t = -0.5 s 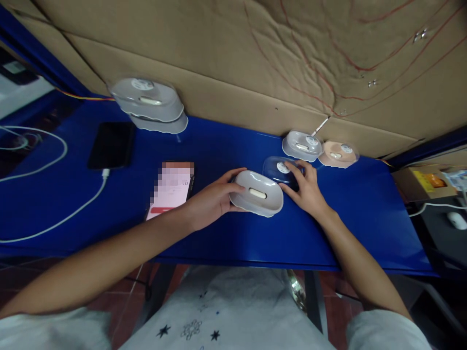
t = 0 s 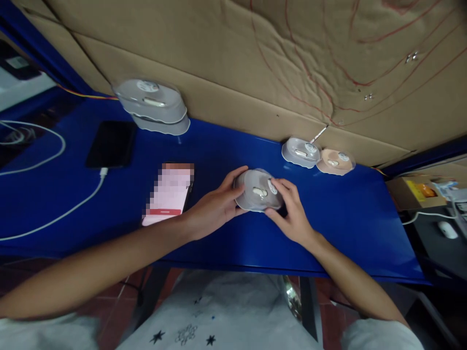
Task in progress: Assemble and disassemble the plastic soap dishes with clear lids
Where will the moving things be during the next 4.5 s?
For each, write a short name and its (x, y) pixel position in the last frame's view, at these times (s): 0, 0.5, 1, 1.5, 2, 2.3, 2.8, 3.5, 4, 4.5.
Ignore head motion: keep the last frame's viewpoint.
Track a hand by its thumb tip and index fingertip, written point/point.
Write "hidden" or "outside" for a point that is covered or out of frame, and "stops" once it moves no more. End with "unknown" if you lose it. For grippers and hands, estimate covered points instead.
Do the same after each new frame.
grey soap dish body: (258, 193) (260, 195) (259, 195) (302, 195) (366, 173) (356, 169) stops
clear soap dish lid: (260, 188) (261, 190) (261, 190) (304, 190) (368, 169) (358, 164) stops
grey soap dish body: (301, 155) (301, 155) (301, 155) (301, 155) (301, 155) (301, 155) (269, 197) (259, 204) (257, 199) (269, 180)
clear soap dish lid: (301, 150) (301, 150) (301, 150) (301, 150) (301, 150) (301, 150) (271, 187) (263, 188) (277, 153) (277, 153)
cream soap dish base: hidden hidden hidden hidden hidden hidden hidden (258, 205) (257, 201) (263, 227)
peach soap dish body: (335, 163) (335, 163) (335, 163) (335, 163) (335, 163) (316, 159) (321, 161) stops
clear soap dish lid: (337, 158) (337, 158) (337, 158) (337, 158) (337, 158) (318, 153) (323, 156) stops
left hand: (248, 182)/(250, 167) (249, 183)/(256, 171) (248, 182)/(256, 170) (249, 192)/(259, 182) (254, 200)/(262, 201) (255, 203)/(263, 207) (253, 217)/(262, 182) (252, 222)/(260, 178) (254, 218)/(255, 174) (253, 248)/(262, 226)
right hand: (268, 208)/(274, 178) (266, 215)/(275, 181) (265, 216)/(271, 186) (309, 213)/(310, 187) (378, 179)/(368, 167) (314, 159)/(315, 141) (281, 204)/(274, 186) (275, 199)/(272, 183) (263, 219)/(254, 205) (274, 199)/(268, 188)

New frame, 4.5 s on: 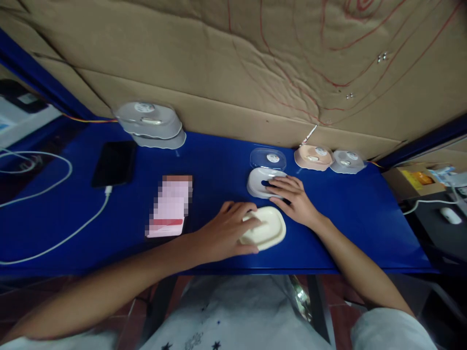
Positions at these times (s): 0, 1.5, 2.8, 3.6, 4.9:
grey soap dish body: (266, 183) (258, 211) (251, 204) (276, 206) (338, 162)
clear soap dish lid: (268, 158) (268, 158) (252, 199) (277, 200) (340, 157)
cream soap dish base: (263, 228) (257, 211) hidden hidden hidden
peach soap dish body: (313, 158) (313, 158) (313, 158) (313, 158) (241, 182)
clear soap dish lid: (314, 154) (314, 154) (314, 154) (314, 154) (241, 175)
left hand: (255, 250)/(262, 227) (251, 227)/(256, 194) (249, 222)/(252, 175) (248, 218)/(253, 183) (245, 197)/(239, 165)
right hand: (271, 200)/(264, 190) (278, 189)/(269, 174) (257, 222)/(249, 197) (284, 221)/(276, 202) (239, 196)/(233, 183)

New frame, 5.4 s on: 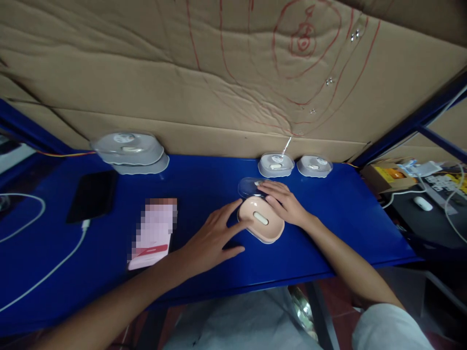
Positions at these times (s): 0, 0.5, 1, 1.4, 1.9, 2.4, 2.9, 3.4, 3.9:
peach soap dish body: (261, 220) (240, 223) (250, 203) (246, 202) (242, 199) (240, 216) (246, 218) (253, 227) (238, 216)
clear soap dish lid: (253, 189) (240, 169) (240, 169) (240, 169) (240, 169) (240, 169) (240, 169) (240, 169) (259, 187)
cream soap dish base: (260, 220) (256, 230) (250, 240) (249, 239) (234, 215) (241, 217) (249, 235) (254, 244) (238, 219)
left hand: (240, 243)/(252, 222) (245, 243)/(243, 204) (242, 260)/(251, 214) (244, 267)/(250, 232) (236, 230)/(224, 190) (239, 236)/(239, 206) (238, 237)/(249, 220) (245, 248)/(255, 229) (240, 237)/(241, 211)
right hand: (267, 198)/(257, 187) (249, 248)/(235, 235) (259, 220)/(250, 210) (258, 219)/(250, 209) (259, 218)/(247, 206) (258, 199)/(250, 181) (257, 196)/(250, 177) (253, 194)/(248, 174) (262, 202)/(261, 187)

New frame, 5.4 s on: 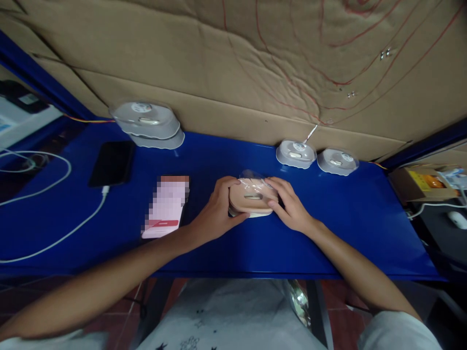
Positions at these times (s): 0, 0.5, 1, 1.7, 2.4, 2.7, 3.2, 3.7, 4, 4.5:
peach soap dish body: (252, 198) (251, 201) (251, 200) (253, 201) (252, 203) (253, 205) (260, 210) (263, 212) (284, 207) (375, 188)
clear soap dish lid: (255, 187) (253, 195) (253, 194) (255, 195) (253, 198) (254, 199) (260, 200) (263, 199) (286, 200) (378, 183)
left hand: (247, 213)/(241, 184) (247, 221)/(245, 179) (250, 219)/(248, 183) (250, 220)/(250, 184) (249, 222)/(257, 189) (246, 225)/(256, 190) (252, 226)/(254, 190) (246, 217)/(252, 193) (250, 230)/(262, 195) (247, 226)/(260, 209)
right hand: (269, 204)/(265, 181) (264, 213)/(258, 190) (262, 216)/(256, 190) (261, 220)/(253, 196) (259, 224)/(254, 188) (261, 224)/(257, 185) (268, 214)/(267, 190) (272, 230)/(267, 188) (290, 224)/(286, 195) (381, 196)/(385, 185)

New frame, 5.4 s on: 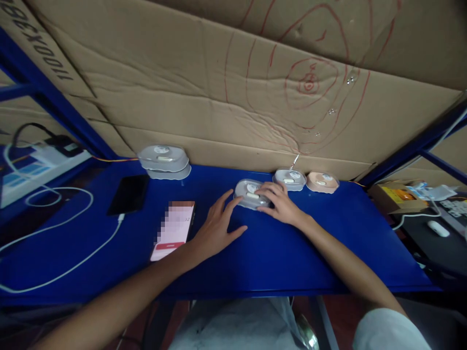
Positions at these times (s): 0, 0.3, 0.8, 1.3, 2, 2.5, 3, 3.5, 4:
grey soap dish body: (252, 196) (252, 225) (250, 219) (260, 199) (260, 200) (246, 216) (248, 221) stops
clear soap dish lid: (252, 191) (259, 198) (257, 181) (257, 181) (257, 181) (257, 181) (262, 190) (250, 209) (249, 216)
cream soap dish base: hidden (251, 224) (249, 221) (254, 227) (253, 241) (246, 217) (249, 223) (250, 222) hidden
left hand: (243, 225)/(243, 198) (247, 245)/(252, 210) (248, 240)/(245, 202) (245, 244)/(250, 234) (244, 264)/(255, 221) (245, 238)/(241, 196) (241, 241)/(243, 202) (245, 242)/(240, 195) (243, 241)/(242, 197)
right hand: (257, 209)/(254, 194) (267, 212)/(264, 200) (256, 236)/(247, 224) (264, 213)/(258, 205) (265, 213)/(261, 206) (255, 233)/(247, 223) (260, 203)/(257, 188) (263, 224)/(254, 213) (259, 238)/(254, 230)

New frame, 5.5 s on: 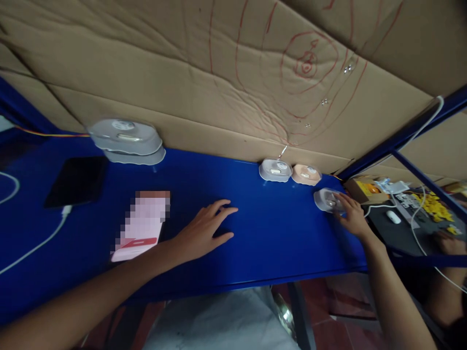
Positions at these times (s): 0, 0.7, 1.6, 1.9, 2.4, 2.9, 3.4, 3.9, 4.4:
grey soap dish body: (328, 201) (314, 178) stops
clear soap dish lid: (328, 197) (314, 174) stops
grey soap dish body: (275, 172) (275, 172) (238, 214) (239, 215) (238, 211) (247, 192) stops
clear soap dish lid: (276, 167) (276, 167) (239, 205) (246, 192) (240, 188) (240, 188) (254, 180) (252, 173) (251, 172)
cream soap dish base: hidden hidden hidden (239, 215) (240, 226) (240, 218) (246, 226) stops
peach soap dish body: (306, 176) (284, 174) stops
clear soap dish lid: (307, 171) (285, 169) stops
left hand: (231, 231)/(238, 211) (229, 232)/(238, 218) (234, 229)/(227, 188) (229, 233)/(229, 191) (235, 227)/(229, 191) (228, 235)/(236, 217) (232, 245)/(241, 220) (230, 250)/(239, 227) (229, 248)/(237, 215)
right hand: (334, 210)/(333, 195) (294, 179)/(301, 160) (253, 215)/(248, 201) (256, 202)/(253, 190) (244, 228)/(239, 214) (254, 203)/(250, 194) (259, 199)/(254, 187) (266, 188)/(256, 179) (253, 209)/(245, 199)

